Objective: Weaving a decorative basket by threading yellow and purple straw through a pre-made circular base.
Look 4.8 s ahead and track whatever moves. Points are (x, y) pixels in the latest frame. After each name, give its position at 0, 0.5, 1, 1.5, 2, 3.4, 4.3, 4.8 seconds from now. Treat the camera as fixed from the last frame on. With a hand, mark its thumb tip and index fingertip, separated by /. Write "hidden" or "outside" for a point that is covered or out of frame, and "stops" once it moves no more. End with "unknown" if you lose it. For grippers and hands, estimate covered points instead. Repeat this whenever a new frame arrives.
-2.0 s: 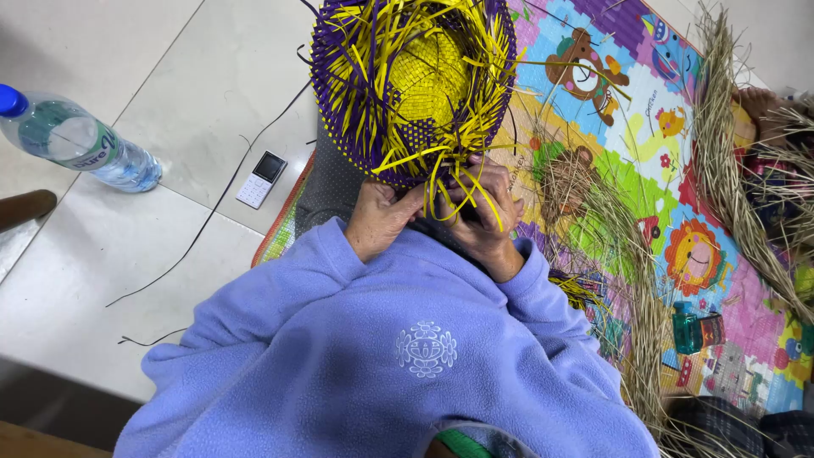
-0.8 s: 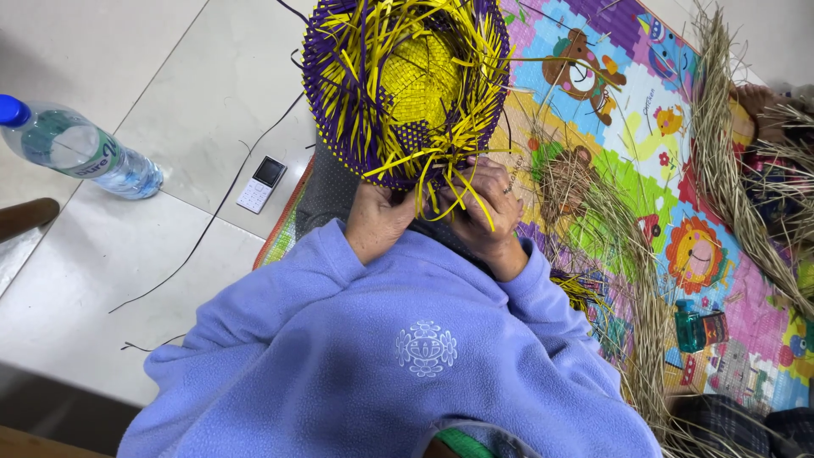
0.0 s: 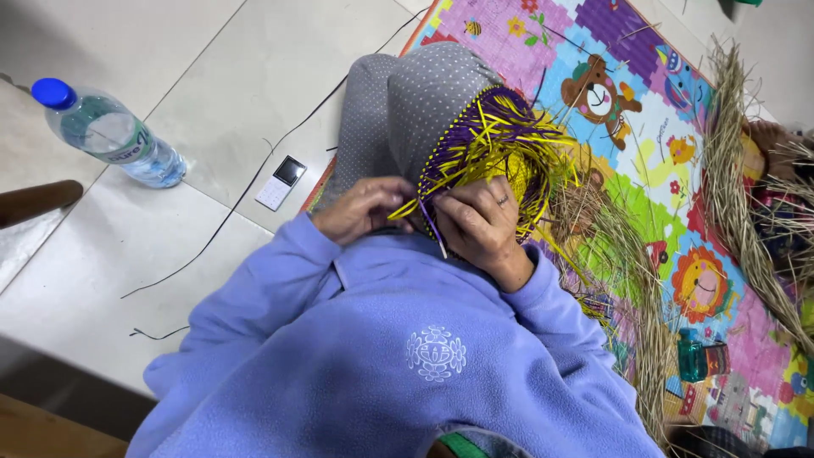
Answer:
small white mobile phone: (280, 182) (280, 182) (280, 182) (280, 182) (280, 182) (287, 177) (316, 159) (320, 161)
left hand: (399, 200)/(415, 198) (424, 201)/(422, 196) (431, 200)/(430, 192) (421, 199)/(418, 192) (422, 199)/(418, 192) (294, 193)/(271, 171) (333, 171)/(321, 163) (337, 172)/(324, 164)
right hand: (436, 201)/(435, 200) (434, 190)/(430, 184) (431, 187)/(436, 182) (524, 117)/(531, 110) (448, 191)/(429, 180) (439, 191)/(445, 195) (448, 198)/(451, 197) (447, 198)/(451, 200)

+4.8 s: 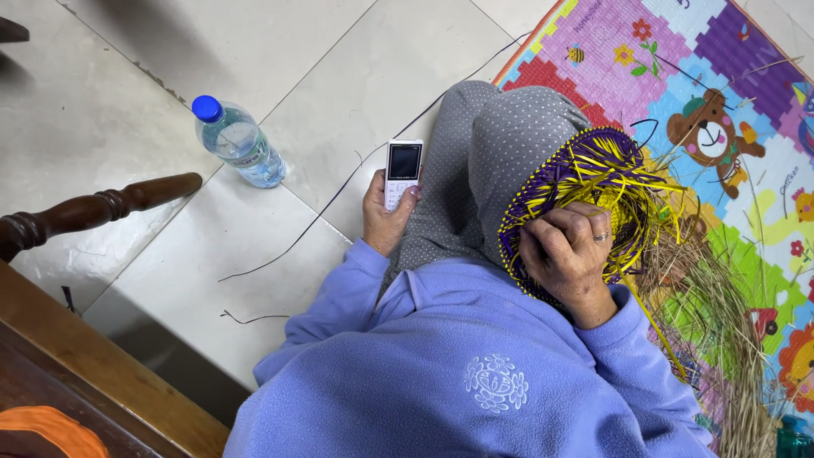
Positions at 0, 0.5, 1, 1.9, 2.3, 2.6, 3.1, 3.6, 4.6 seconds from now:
yellow and purple woven basket: (577, 207) (577, 208) (577, 207) (577, 209) (580, 202) (580, 203) (582, 199) (592, 199) (579, 152)
small white mobile phone: (402, 176) (401, 176) (402, 175) (400, 175) (385, 200) (381, 225) (408, 228) stops
left hand: (414, 187)/(404, 178) (414, 186)/(404, 177) (415, 186)/(404, 177) (412, 185)/(402, 176) (388, 203)/(382, 203) (388, 228)/(370, 225) (476, 219)/(478, 218) (518, 215)/(505, 232) (515, 210)/(510, 229)
right hand: (522, 223)/(526, 226) (525, 225)/(527, 226) (524, 224)/(528, 225) (523, 225)/(527, 225) (525, 225)/(530, 223) (522, 219)/(526, 221) (515, 223)/(521, 219) (573, 210)/(569, 215) (562, 208)/(556, 214)

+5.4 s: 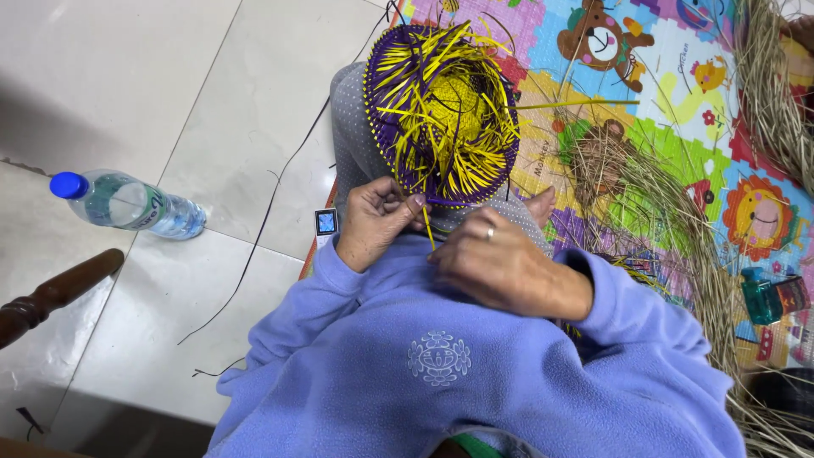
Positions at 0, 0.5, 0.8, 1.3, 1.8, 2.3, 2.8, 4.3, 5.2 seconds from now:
yellow and purple woven basket: (441, 114) (446, 119) (449, 120) (447, 123) (453, 118) (463, 118) (452, 124) stops
left hand: (420, 198)/(413, 203) (415, 207)/(408, 211) (424, 209)/(417, 211) (426, 207)/(420, 210) (427, 210)/(422, 214) (425, 210)/(422, 213) (421, 202)/(420, 218) (430, 207)/(428, 223) (434, 210)/(433, 225)
right hand: (434, 274)/(437, 271) (434, 216)/(435, 214) (437, 208)/(429, 204) (434, 211)/(432, 212) (436, 205)/(430, 196) (433, 202)/(426, 194) (439, 218)/(438, 213) (439, 214)/(446, 212) (437, 213)/(447, 210)

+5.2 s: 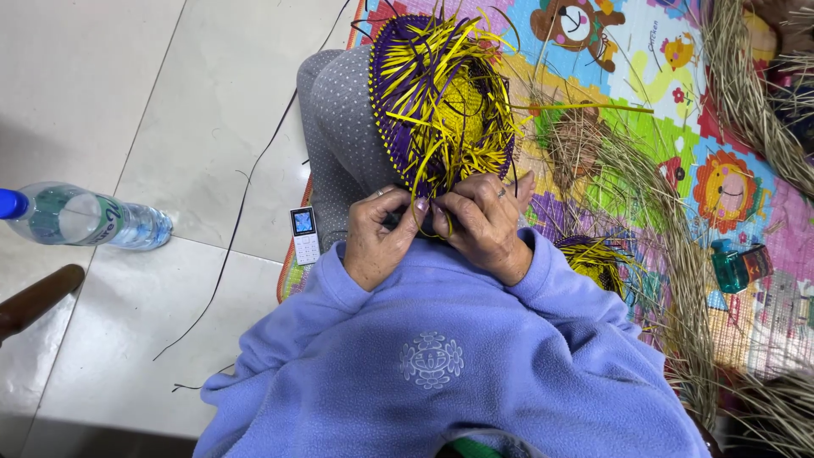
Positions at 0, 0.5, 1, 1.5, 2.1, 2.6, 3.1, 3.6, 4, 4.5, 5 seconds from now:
left hand: (424, 201)/(423, 216) (421, 200)/(421, 213) (422, 200)/(424, 213) (421, 198)/(423, 211) (412, 212)/(407, 200) (416, 210)/(414, 209) (391, 203)/(384, 206) (404, 186)/(403, 209) (409, 193)/(408, 210) (414, 198)/(413, 211) (418, 201)/(417, 210)
right hand: (431, 207)/(440, 202) (429, 211)/(437, 209) (432, 205)/(440, 203) (432, 206)/(440, 204) (438, 204)/(435, 202) (434, 211)/(433, 207) (424, 219)/(426, 219) (431, 206)/(430, 203) (431, 208)/(427, 203) (426, 201)/(429, 204) (429, 198)/(434, 203)

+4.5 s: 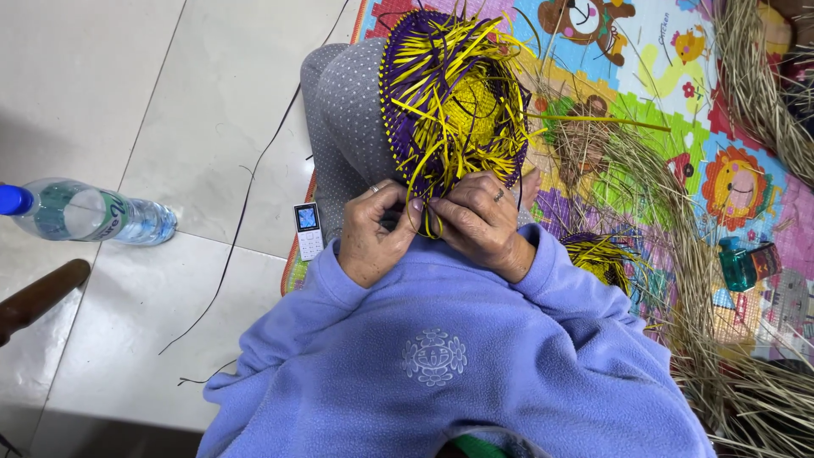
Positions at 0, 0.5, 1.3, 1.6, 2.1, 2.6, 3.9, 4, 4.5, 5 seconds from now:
yellow and purple woven basket: (454, 107) (453, 107) (455, 107) (462, 109) (461, 107) (457, 111) (395, 103) (389, 104) (383, 104) (377, 103)
left hand: (417, 199)/(416, 212) (422, 201)/(420, 210) (420, 201)/(418, 205) (421, 200)/(418, 206) (421, 200)/(417, 206) (410, 192)/(414, 207) (420, 196)/(428, 215) (430, 205)/(428, 209) (422, 205)/(424, 189) (382, 231)/(384, 216)
right hand: (430, 202)/(432, 205) (433, 199)/(437, 204) (439, 197)/(437, 194) (439, 191)/(437, 186) (427, 196)/(426, 186) (448, 207)/(441, 196) (471, 242)/(470, 236) (472, 247)/(468, 244) (469, 213)/(470, 212) (474, 198)/(475, 199)

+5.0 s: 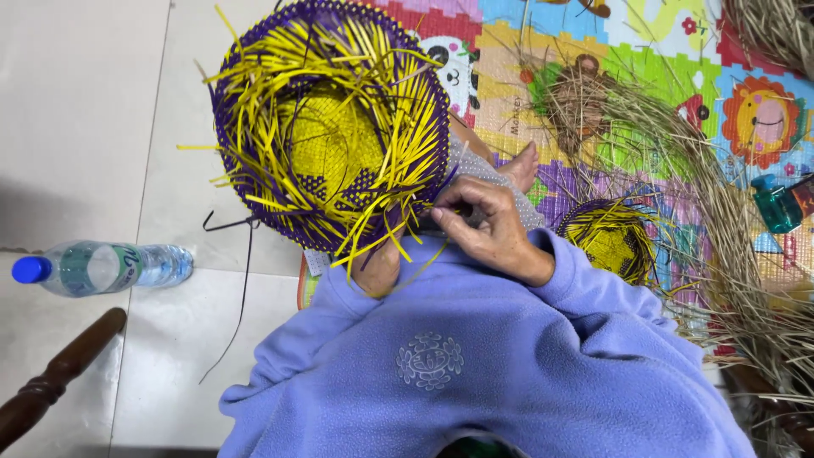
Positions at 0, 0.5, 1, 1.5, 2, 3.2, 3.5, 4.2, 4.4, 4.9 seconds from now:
yellow and purple woven basket: (331, 127) (323, 127) (314, 124) (312, 128) (312, 129) (320, 125) (327, 127) (337, 134) stops
left hand: (372, 246)/(372, 231) (348, 255)/(346, 240) (338, 253)/(335, 236) (338, 249)/(333, 232) (339, 246)/(332, 229) (345, 240)/(336, 223) (346, 242)/(336, 225) (407, 195)/(396, 175) (407, 197)/(396, 177) (410, 206)/(397, 183)
right hand: (435, 212)/(437, 213) (440, 196)/(443, 200) (454, 185)/(457, 187) (455, 186)/(460, 191) (451, 189)/(458, 194) (449, 188)/(452, 188) (450, 190)/(453, 190) (449, 194)/(446, 188) (449, 199)/(450, 186) (451, 192)/(456, 190)

